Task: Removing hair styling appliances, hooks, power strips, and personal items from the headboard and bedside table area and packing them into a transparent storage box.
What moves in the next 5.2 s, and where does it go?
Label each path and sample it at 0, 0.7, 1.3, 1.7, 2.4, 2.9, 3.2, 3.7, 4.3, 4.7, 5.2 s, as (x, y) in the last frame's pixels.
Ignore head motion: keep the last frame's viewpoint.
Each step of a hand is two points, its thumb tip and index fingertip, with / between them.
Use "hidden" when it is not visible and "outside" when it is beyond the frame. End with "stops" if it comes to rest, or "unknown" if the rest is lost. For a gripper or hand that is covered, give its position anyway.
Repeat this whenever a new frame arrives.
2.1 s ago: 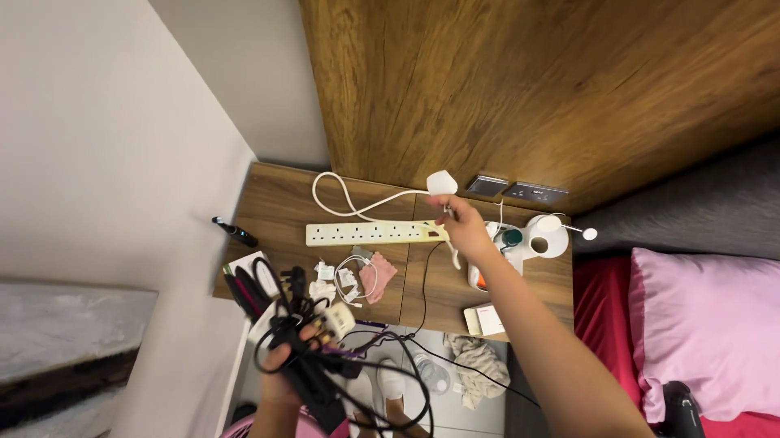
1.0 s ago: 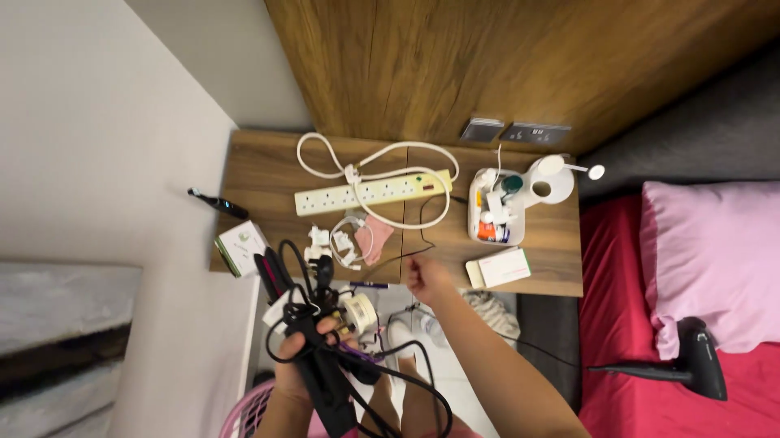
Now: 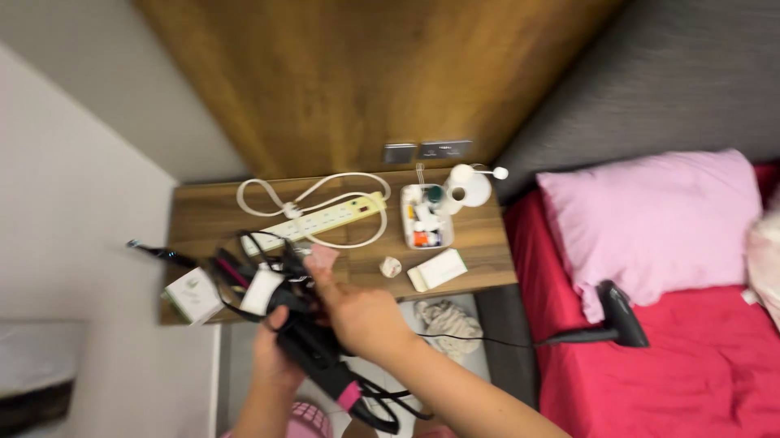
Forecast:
black and pink hair straightener bundled with cords: (296, 332) (495, 305) (536, 319) (636, 338) hidden hidden hidden hidden outside outside outside
black hair dryer: (618, 319) (618, 319) (616, 310) (659, 282) hidden hidden hidden hidden outside outside outside
left hand: (282, 309)/(301, 294) (499, 293)/(486, 275) (548, 305)/(533, 294) (641, 319)/(612, 284) unknown
right hand: (327, 311)/(314, 262) (547, 308)/(546, 309) (573, 327)/(582, 334) (603, 323)/(606, 322) outside unknown

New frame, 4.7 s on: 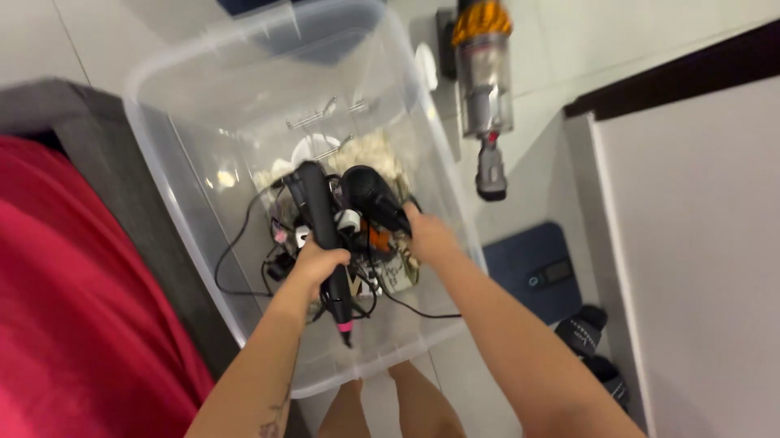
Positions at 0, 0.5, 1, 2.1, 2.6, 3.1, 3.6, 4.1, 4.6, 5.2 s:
black and pink hair straightener bundled with cords: (324, 237) (354, 216) stops
black hair dryer: (375, 201) (415, 207) hidden hidden hidden hidden hidden hidden hidden hidden
left hand: (347, 259)/(342, 254) (390, 285)/(366, 242) (496, 388)/(489, 381) outside outside outside outside outside outside outside
right hand: (409, 241)/(407, 211) (404, 245)/(411, 212) outside outside outside outside outside outside outside unknown

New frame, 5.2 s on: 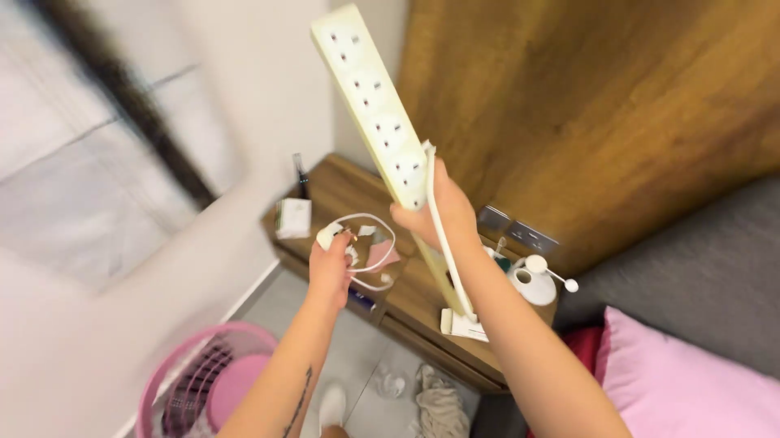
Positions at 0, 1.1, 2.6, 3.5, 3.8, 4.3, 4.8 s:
coiled white charging cable: (363, 247) outside hidden hidden hidden hidden hidden
white and green alcohol pad box: (292, 218) (292, 218) (292, 218) (292, 218) (292, 218) (301, 219) (263, 283)
black electric toothbrush: (301, 178) (301, 178) (301, 178) (301, 178) (301, 178) (308, 193) (270, 248)

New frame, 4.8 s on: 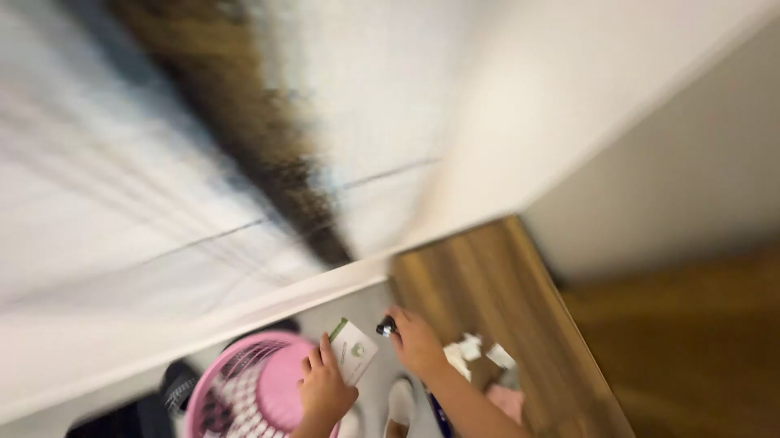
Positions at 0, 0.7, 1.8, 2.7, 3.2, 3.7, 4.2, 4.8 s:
white and green alcohol pad box: (352, 349) outside outside hidden hidden hidden hidden hidden
black electric toothbrush: (386, 326) outside outside hidden hidden hidden hidden hidden
left hand: (351, 386)/(321, 331) outside outside outside outside outside outside outside
right hand: (394, 332)/(389, 311) outside outside outside outside outside outside outside

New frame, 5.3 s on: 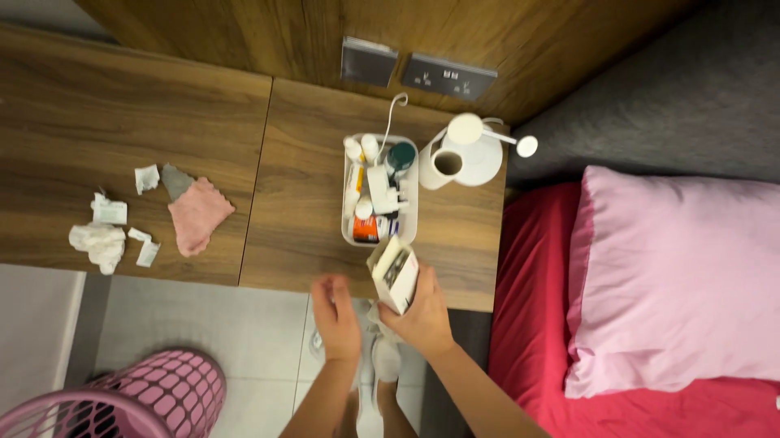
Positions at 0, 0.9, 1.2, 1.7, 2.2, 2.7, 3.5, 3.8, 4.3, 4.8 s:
white medicine boxes: (395, 275) (376, 297) stops
small white tray of toiletries: (380, 191) (360, 223) (364, 220) (370, 270) stops
wooden bedside table: (375, 197) (375, 197) (375, 197) (375, 197) (375, 197) (365, 232) (372, 244) (379, 251) stops
left hand: (339, 282)/(345, 278) (330, 252)/(332, 254) (333, 250)/(333, 251) (354, 300)/(363, 313) (317, 303)/(356, 281) (327, 270)/(350, 259) (331, 321)/(339, 315) (391, 356)/(393, 351) (417, 249)/(414, 234) (382, 197)/(385, 194)
right hand: (381, 305)/(412, 259) (400, 173)/(404, 164) (391, 124)/(391, 128) (446, 216)/(442, 217) (462, 313)/(429, 289) (478, 295)/(450, 263) (465, 330)/(443, 311) (412, 347)/(396, 352) (411, 199)/(412, 192) (415, 152)/(410, 156)

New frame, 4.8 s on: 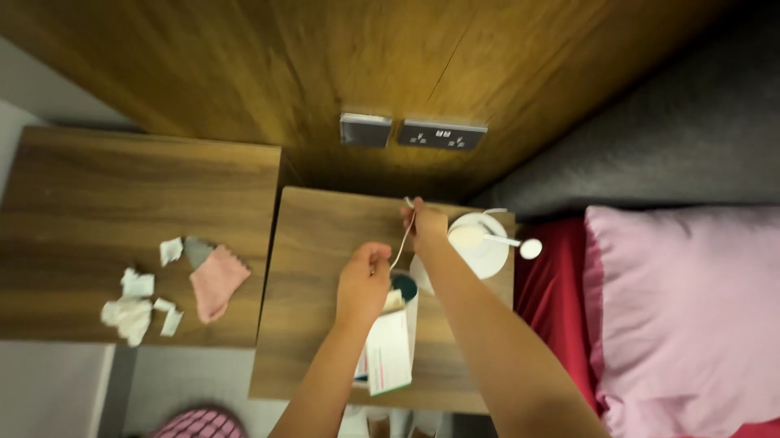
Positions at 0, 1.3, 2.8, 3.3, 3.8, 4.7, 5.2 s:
white round charging stand with cable: (478, 245) (478, 245) (477, 239) (516, 194) (447, 253) (329, 206) hidden
left hand: (382, 256)/(386, 251) (414, 249)/(420, 256) (460, 333)/(483, 323) (407, 343)/(425, 336) (499, 428)/(555, 435) (404, 424)/(326, 348) outside
right hand: (416, 199)/(412, 203) (355, 165)/(347, 171) (484, 238)/(480, 228) (529, 216)/(526, 216) (423, 319)/(426, 262) (351, 144)/(347, 225) unknown

